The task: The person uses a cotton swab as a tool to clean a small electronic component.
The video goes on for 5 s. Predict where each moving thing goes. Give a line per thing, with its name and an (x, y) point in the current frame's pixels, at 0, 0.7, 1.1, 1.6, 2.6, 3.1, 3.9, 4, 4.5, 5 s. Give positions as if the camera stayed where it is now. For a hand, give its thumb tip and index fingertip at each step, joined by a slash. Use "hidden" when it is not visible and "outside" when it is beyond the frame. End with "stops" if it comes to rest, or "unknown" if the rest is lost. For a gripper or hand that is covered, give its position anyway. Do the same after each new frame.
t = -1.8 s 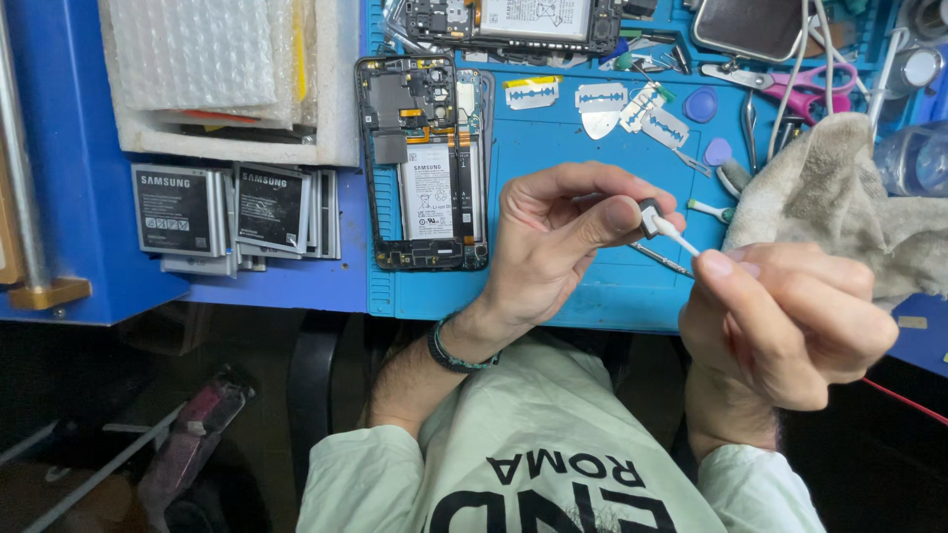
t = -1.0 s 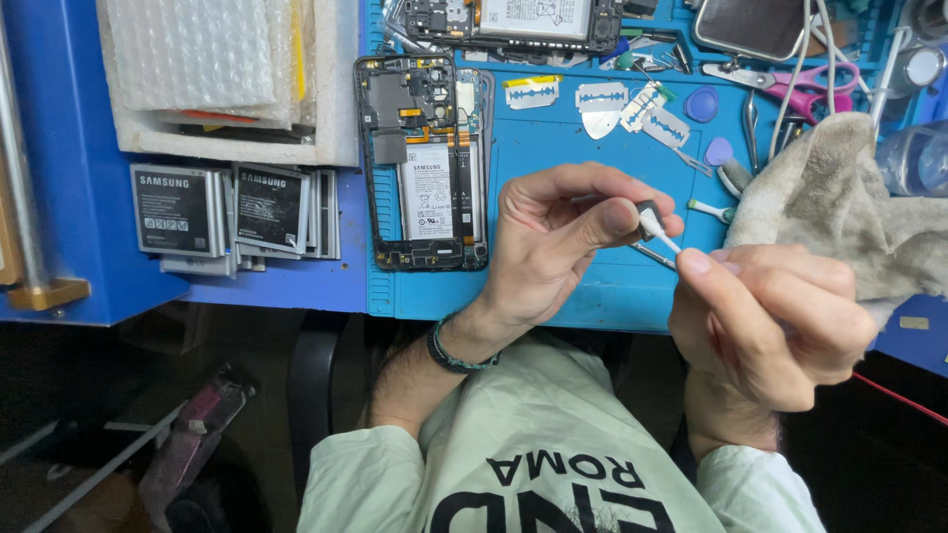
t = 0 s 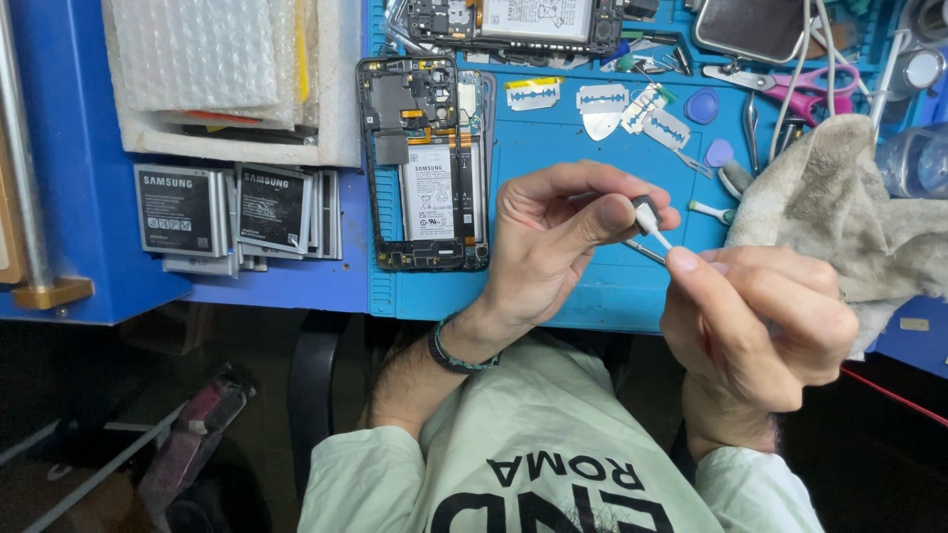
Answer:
small black and silver speaker component: (643, 213) (643, 214) (644, 213) (643, 215) (635, 220) (641, 219) (653, 227) stops
white cotton swab: (674, 252) (687, 254) (680, 254) (710, 262) (903, 307) (838, 271) (730, 236) (718, 231) (694, 229) (685, 231)
left hand: (621, 210)/(635, 193) (618, 212)/(634, 192) (621, 214)/(637, 193) (619, 214)/(636, 193) (617, 209)/(628, 197) (623, 210)/(632, 198) (633, 211)/(653, 206) (636, 215)/(655, 206) (639, 217)/(659, 208) (644, 216)/(659, 206)
right hand: (688, 247)/(681, 261) (706, 256)/(700, 266) (711, 252)/(689, 267) (724, 290)/(722, 280) (924, 299)/(890, 304) (850, 264)/(872, 276) (768, 218)/(749, 224) (757, 209)/(742, 220) (742, 206)/(717, 219) (748, 224)/(705, 230)

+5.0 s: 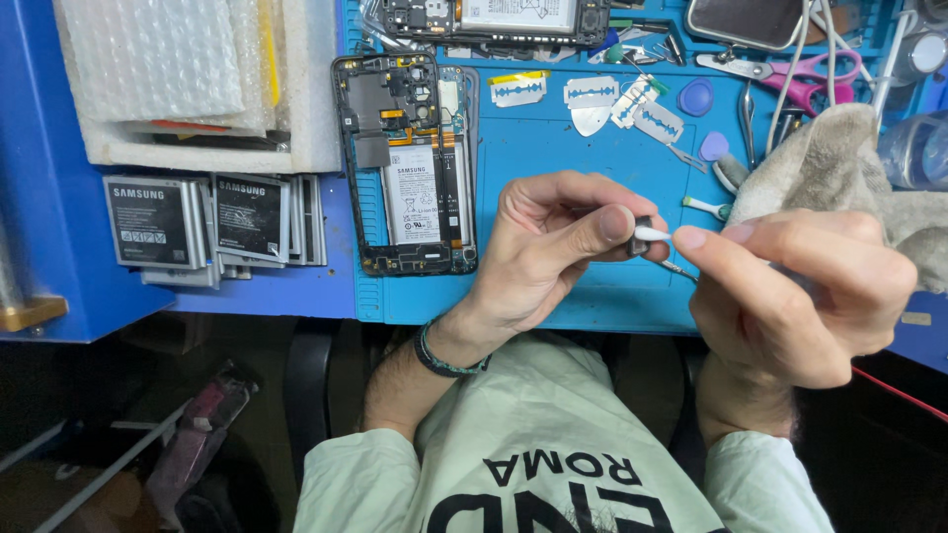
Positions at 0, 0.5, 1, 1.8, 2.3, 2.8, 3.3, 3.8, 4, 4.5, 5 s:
small black and silver speaker component: (640, 237) (637, 236) (638, 237) (637, 235) (633, 235) (635, 229) (634, 221) stops
white cotton swab: (671, 237) (685, 239) (672, 239) (688, 238) (671, 230) (665, 226) (666, 224) (658, 222) (677, 222) (687, 219) (678, 226)
left hand: (627, 223)/(643, 211) (620, 222)/(641, 211) (620, 222)/(641, 211) (618, 222)/(639, 211) (616, 219)/(638, 209) (615, 216)/(633, 207) (613, 211)/(628, 197) (615, 212)/(624, 191) (610, 212)/(623, 191) (610, 217)/(613, 183) (615, 236)/(613, 181)
right hand: (736, 230)/(691, 236) (736, 235)/(712, 240) (721, 247)/(688, 240) (743, 214)/(716, 235) (719, 208)/(693, 233) (706, 203)/(687, 225) (717, 204)/(682, 228) (697, 207)/(672, 216) (710, 197)/(699, 212) (701, 205)/(711, 218) (704, 217)/(702, 228)

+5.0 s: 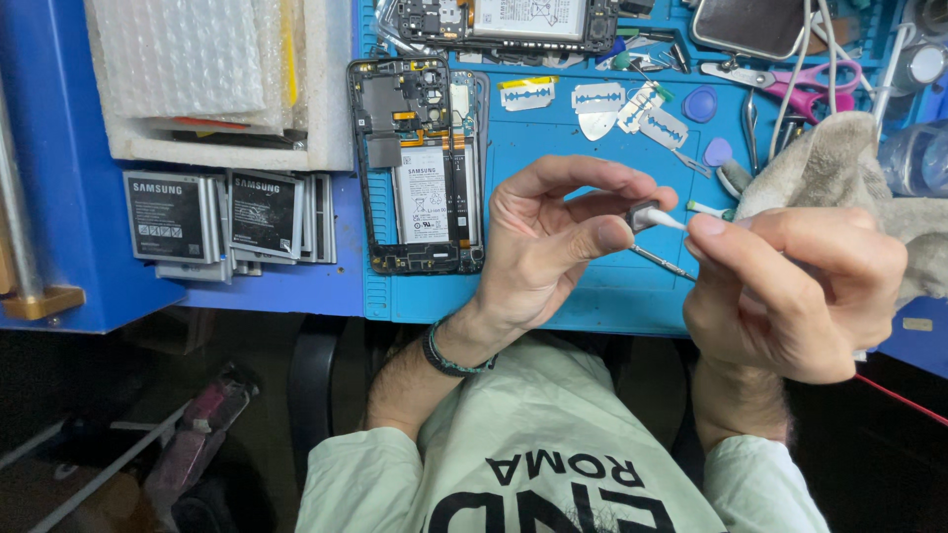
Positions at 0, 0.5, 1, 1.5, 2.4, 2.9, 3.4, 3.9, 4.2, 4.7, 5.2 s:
white cotton swab: (684, 227) (674, 229) (669, 230) (717, 240) (671, 221) (676, 226) (669, 227) (708, 238) (682, 229) (670, 230) (669, 230)
right hand: (710, 217)/(707, 228) (696, 220)/(694, 231) (701, 233)/(685, 234) (741, 250)/(746, 227) (708, 202)/(686, 224) (738, 206)/(698, 227) (723, 203)/(688, 232) (731, 254)/(731, 222) (707, 239)/(705, 221) (700, 234)/(687, 223) (704, 219)/(690, 225)

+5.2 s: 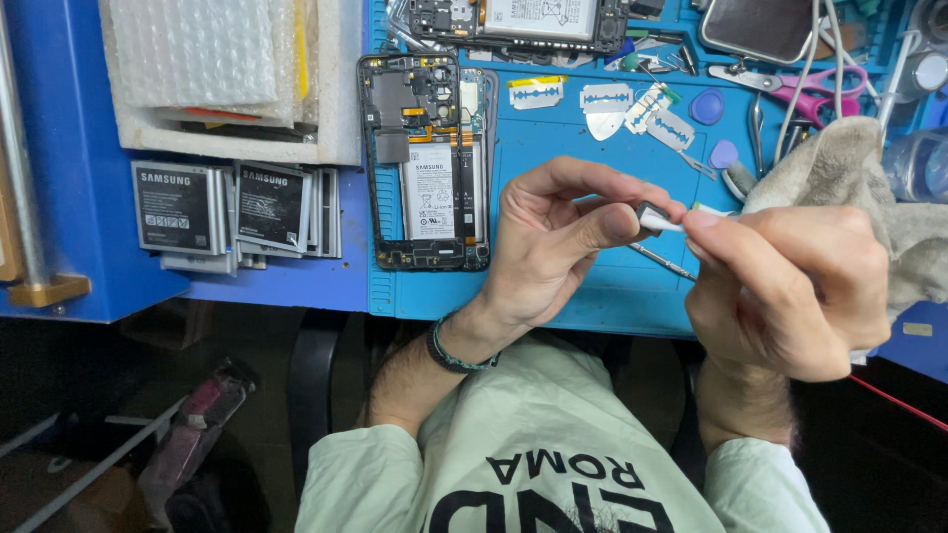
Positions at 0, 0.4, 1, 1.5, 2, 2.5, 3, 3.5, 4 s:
small black and silver speaker component: (647, 218) (646, 216) (647, 218) (649, 217) (651, 217) (654, 219) (648, 218) (635, 231) (627, 194)
white cotton swab: (680, 228) (680, 230) (677, 227) (679, 227) (699, 233) (687, 228) (700, 237) (749, 240) (727, 217)
left hand: (630, 222)/(628, 196) (627, 222)/(626, 196) (630, 222)/(628, 196) (629, 222)/(627, 196) (630, 222)/(629, 192) (632, 224)/(631, 194) (624, 221)/(626, 196) (613, 219)/(624, 203) (613, 194)/(614, 175)
right hand: (715, 218)/(701, 223) (704, 222)/(705, 222) (701, 216)/(704, 224) (707, 213)/(706, 224) (738, 222)/(729, 233) (727, 209)/(714, 227) (756, 210)/(734, 232) (756, 246)/(782, 248) (735, 215)/(731, 225)

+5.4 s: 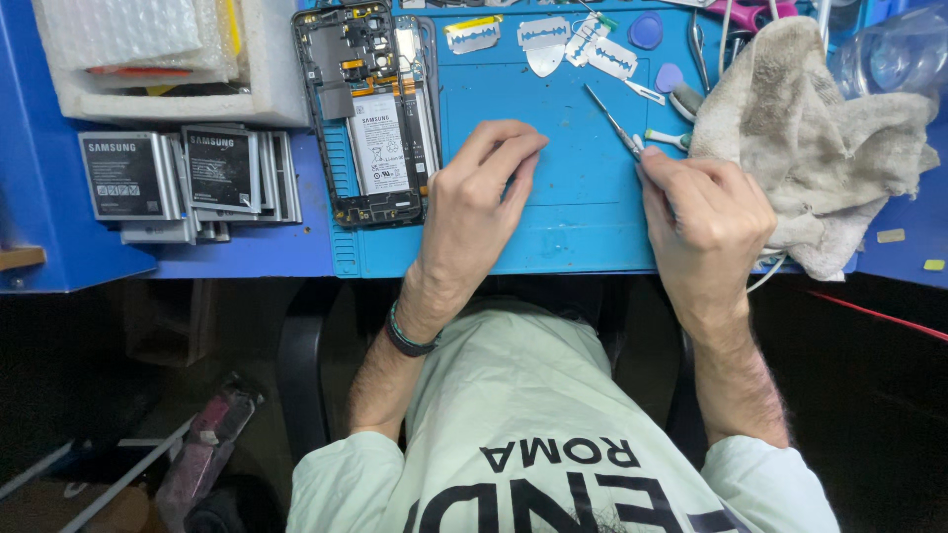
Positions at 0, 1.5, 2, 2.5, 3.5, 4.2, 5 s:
white cotton swab: (640, 145) hidden hidden (587, 66) stops
dirty beige cloth: (807, 141) (807, 141) (807, 141) (823, 145) (864, 157) stops
flat metal spudger: (622, 133) (633, 159) stops
left hand: (532, 152)/(542, 143) (542, 227)/(543, 230) (555, 232)/(551, 234) (561, 232)/(558, 234) (570, 234)/(569, 236) (569, 237)/(565, 239) (680, 232)/(676, 219)
right hand: (650, 154)/(649, 162) (644, 23)/(654, 22) unknown

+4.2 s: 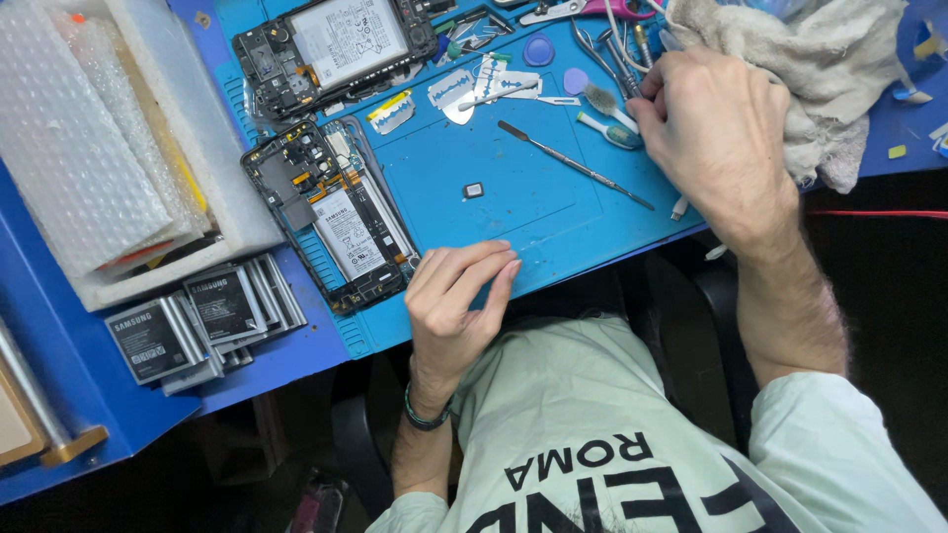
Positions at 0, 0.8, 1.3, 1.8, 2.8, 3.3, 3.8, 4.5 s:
small black and silver speaker component: (472, 191) (472, 191) (472, 191) (472, 191) (472, 191) (460, 192) (489, 196) (502, 124)
grey precision screwdriver: hidden (693, 175) (750, 207) (778, 248) (626, 179) (598, 182) (536, 193) (569, 96)
left hand: (515, 259)/(513, 261) (580, 234)/(570, 225) (614, 237)/(633, 239) (638, 287)/(658, 282) (446, 199)/(418, 182) (453, 186)/(439, 194) (466, 195)/(453, 192) (480, 132)/(447, 83)
right hand: (634, 104)/(654, 96) (669, 184)/(671, 164) (748, 216)/(762, 193) (787, 267)/(806, 234) (577, 179)/(601, 165) (561, 169)/(547, 167) (492, 205)/(492, 180) (515, 118)/(538, 88)

